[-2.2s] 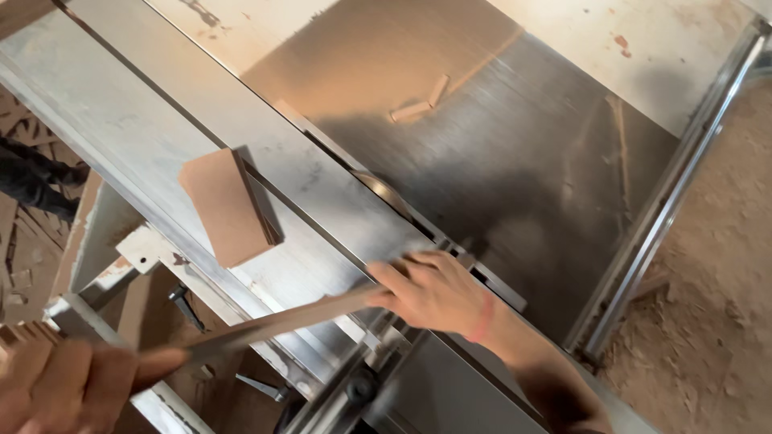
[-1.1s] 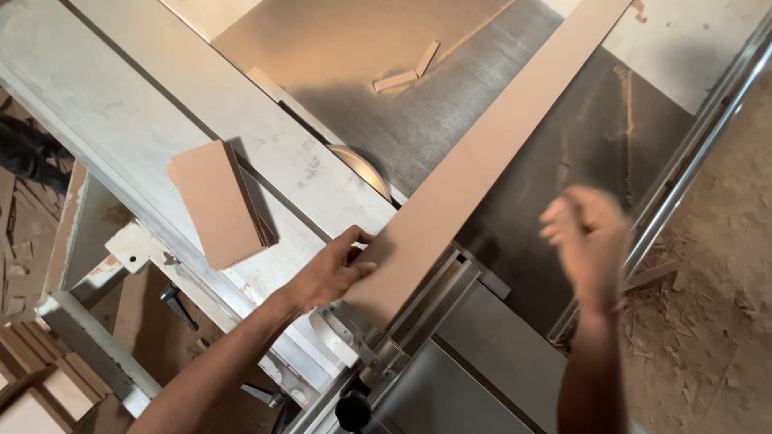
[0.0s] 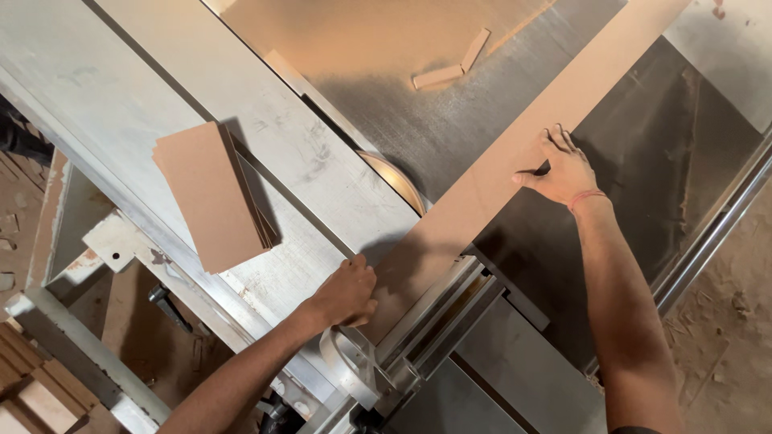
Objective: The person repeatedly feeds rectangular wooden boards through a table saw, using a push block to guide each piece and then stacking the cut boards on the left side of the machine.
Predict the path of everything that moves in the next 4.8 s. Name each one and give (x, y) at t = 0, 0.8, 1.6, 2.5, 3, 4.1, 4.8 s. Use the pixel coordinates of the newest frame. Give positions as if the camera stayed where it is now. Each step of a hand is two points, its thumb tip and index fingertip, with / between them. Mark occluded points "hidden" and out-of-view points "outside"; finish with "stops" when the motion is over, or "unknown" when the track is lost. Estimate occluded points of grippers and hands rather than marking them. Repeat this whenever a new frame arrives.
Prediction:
long MDF strip: (531, 145) (581, 98) (612, 150) (513, 170) (522, 162) (588, 134) (620, 157)
short rectangular MDF piece: hidden (406, 282) (315, 220) (215, 198) stops
short rectangular MDF piece: hidden hidden hidden hidden hidden (400, 281) (282, 210)
left hand: (362, 311)/(354, 302) (372, 308)/(362, 299) (275, 256)/(271, 232) (372, 282)/(372, 266) (355, 303)/(357, 295) (359, 303)/(361, 294) (264, 242)/(246, 213)
right hand: (515, 180)/(544, 132) (533, 153)/(546, 135) (631, 172)/(633, 181) (583, 161)/(589, 160) (518, 185)/(541, 144) (548, 173)/(574, 167) (626, 196)/(624, 199)

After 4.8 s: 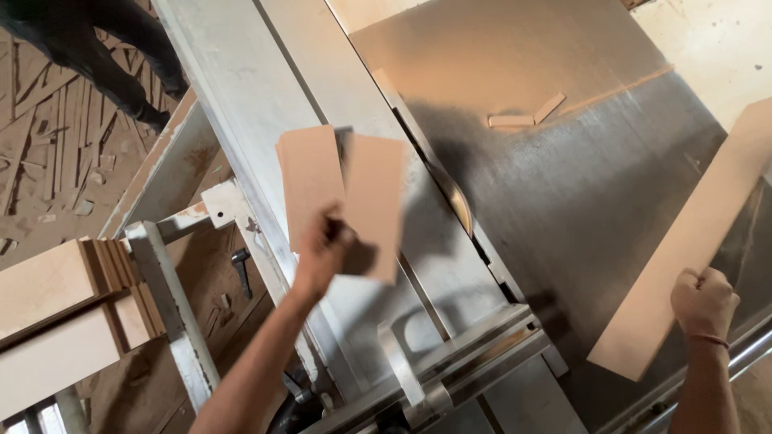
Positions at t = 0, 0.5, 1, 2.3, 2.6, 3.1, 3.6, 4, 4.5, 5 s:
long MDF strip: (694, 235) (606, 238) (552, 249) (601, 201) (624, 235) (646, 289) (627, 278) (511, 280) (496, 269) (498, 268)
short rectangular MDF piece: (372, 207) (308, 187) (308, 187) (308, 187) (308, 187) (308, 187) hidden hidden hidden hidden
short rectangular MDF piece: hidden hidden hidden (450, 296) (444, 295) (442, 252) (288, 180) stops
left hand: (351, 231)/(342, 202) (427, 254)/(434, 247) (418, 299)/(422, 286) (413, 306)/(417, 300) (418, 295)/(414, 293) (396, 266)/(400, 239) (300, 212)/(292, 193) (448, 298)/(451, 281) (418, 298)/(417, 292) (413, 308)/(410, 297)
right hand: (693, 273)/(690, 276) (597, 283)/(589, 279) (627, 229)/(641, 218) (587, 237)/(605, 196) (623, 274)/(625, 231) (622, 290)/(657, 276) (651, 289)/(642, 285) (578, 287)/(569, 283) (582, 230)/(607, 204) (565, 251)/(576, 213)

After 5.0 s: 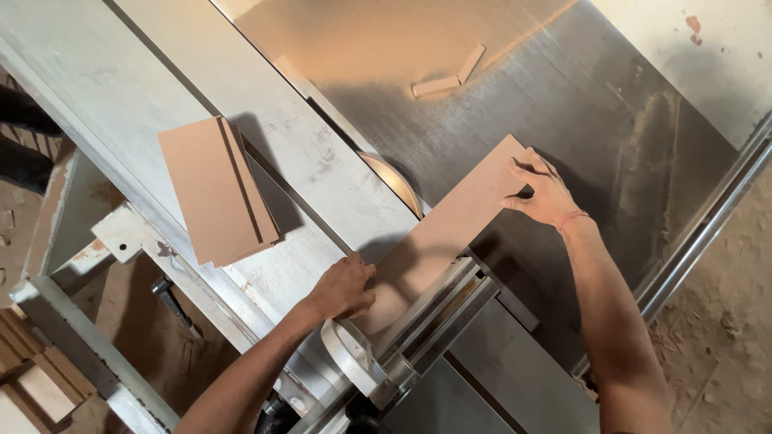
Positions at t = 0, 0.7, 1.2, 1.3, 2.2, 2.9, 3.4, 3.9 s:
long MDF strip: (444, 235) (482, 188) (526, 217) (536, 235) (542, 226) (424, 261) (408, 274) (407, 282)
short rectangular MDF piece: hidden (404, 277) (394, 276) (390, 277) (202, 187) stops
left hand: (366, 294)/(362, 284) (371, 297)/(370, 287) (370, 288)/(364, 274) (368, 290)/(362, 272) (180, 216)/(162, 200) (376, 275)/(375, 257) (367, 285)/(371, 270) (361, 295)/(365, 281)
right hand: (505, 204)/(509, 165) (497, 192)/(505, 151) (548, 224)/(563, 169) (556, 237)/(570, 184) (594, 188)/(601, 179) (491, 225)/(486, 217) (525, 306)/(515, 304) (386, 326)/(405, 324)

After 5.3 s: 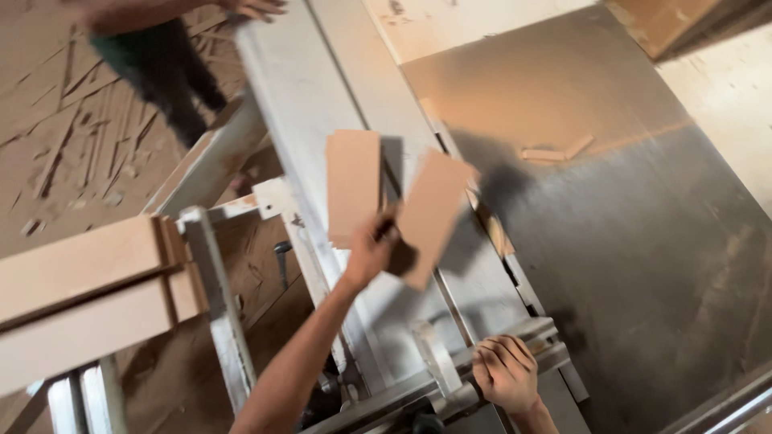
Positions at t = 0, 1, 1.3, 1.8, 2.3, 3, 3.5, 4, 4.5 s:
long MDF strip: (429, 217) (352, 193) (352, 193) (352, 193) (352, 193) hidden hidden hidden hidden
long MDF strip: (66, 270) outside (76, 279) (274, 373) (378, 360) (395, 348) (408, 343) (407, 355) (360, 322)
aluminium sliding saw table with crosscut fence: (392, 229) (399, 228) (399, 228) (399, 228) (399, 228) (399, 228) (390, 211) (378, 216) (388, 217)
curved metal flip stop: (437, 359) (465, 344) (451, 362) (459, 382) (459, 389) (454, 373) (443, 355) stops
left hand: (396, 230)/(397, 210) (152, 281)/(105, 234) (107, 306)/(73, 255) (351, 352)/(333, 296) (304, 389)/(299, 352) (324, 377)/(318, 343) (320, 375)/(318, 345) (329, 381)/(320, 352) (232, 341)/(232, 306)
right hand: (478, 349)/(481, 350) (482, 339)/(485, 317) (465, 406)/(471, 360) outside/(476, 385) outside/(481, 398) outside/(464, 369) (474, 329)/(486, 316) (476, 331)/(486, 320) (511, 326)/(522, 308)

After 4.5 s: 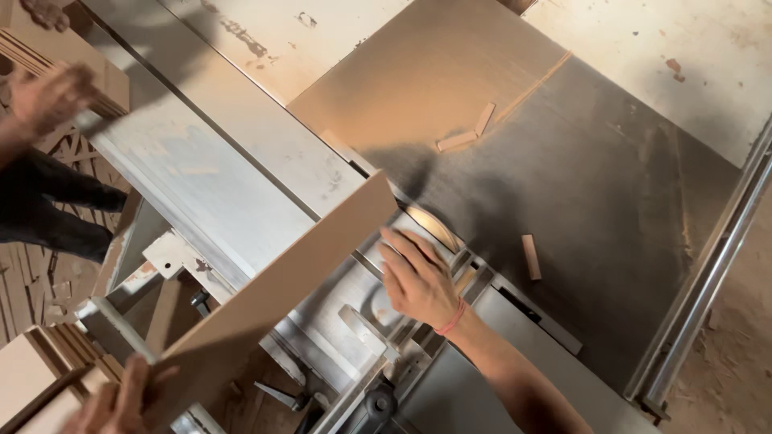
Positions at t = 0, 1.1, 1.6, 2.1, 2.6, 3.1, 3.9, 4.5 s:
long MDF strip: (241, 313) (537, 173) (513, 149) (505, 156) (504, 154) (507, 147) (609, 156) (610, 146)
short rectangular MDF piece: hidden hidden hidden hidden hidden hidden (406, 267) (279, 207)
left hand: (151, 391)/(137, 355) (443, 272)/(443, 256) (394, 249)/(404, 229) (378, 273)/(379, 258) (371, 276)/(376, 263) (375, 282)/(373, 278) (376, 273)/(375, 267) (268, 228)/(258, 220)
right hand: (383, 262)/(382, 241) (531, 246)/(518, 246) (501, 224)/(504, 222) (605, 210)/(626, 204) (510, 184)/(526, 152) (504, 179)/(519, 145) (582, 213)/(615, 202) (617, 200)/(631, 202)

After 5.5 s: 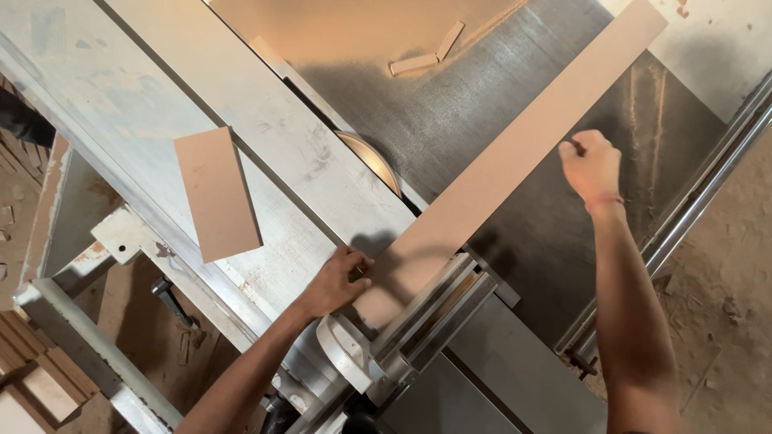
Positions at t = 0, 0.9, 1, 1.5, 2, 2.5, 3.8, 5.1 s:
long MDF strip: (516, 163) (513, 161) (522, 145) (573, 126) (605, 155) (561, 168) (474, 190) (556, 190)
short rectangular MDF piece: hidden hidden hidden (399, 269) (373, 225) (218, 196) (208, 197) (208, 197)
aluminium sliding saw table with crosscut fence: (275, 212) (276, 223) (277, 225) (274, 225) (264, 228) (264, 228) (270, 212) (252, 225)
left hand: (370, 280)/(369, 266) (356, 297)/(354, 303) (355, 300)/(356, 304) (359, 286)/(360, 279) (326, 257)/(319, 240) (261, 220)/(255, 211) (352, 296)/(351, 289) (363, 282)/(360, 279)
right hand: (564, 143)/(572, 140) (509, 177)/(528, 134) (508, 177)/(527, 136) (535, 164)/(561, 158) (592, 176)/(599, 191) (556, 204)/(550, 206) (499, 185)/(525, 144) (563, 208)/(561, 185)

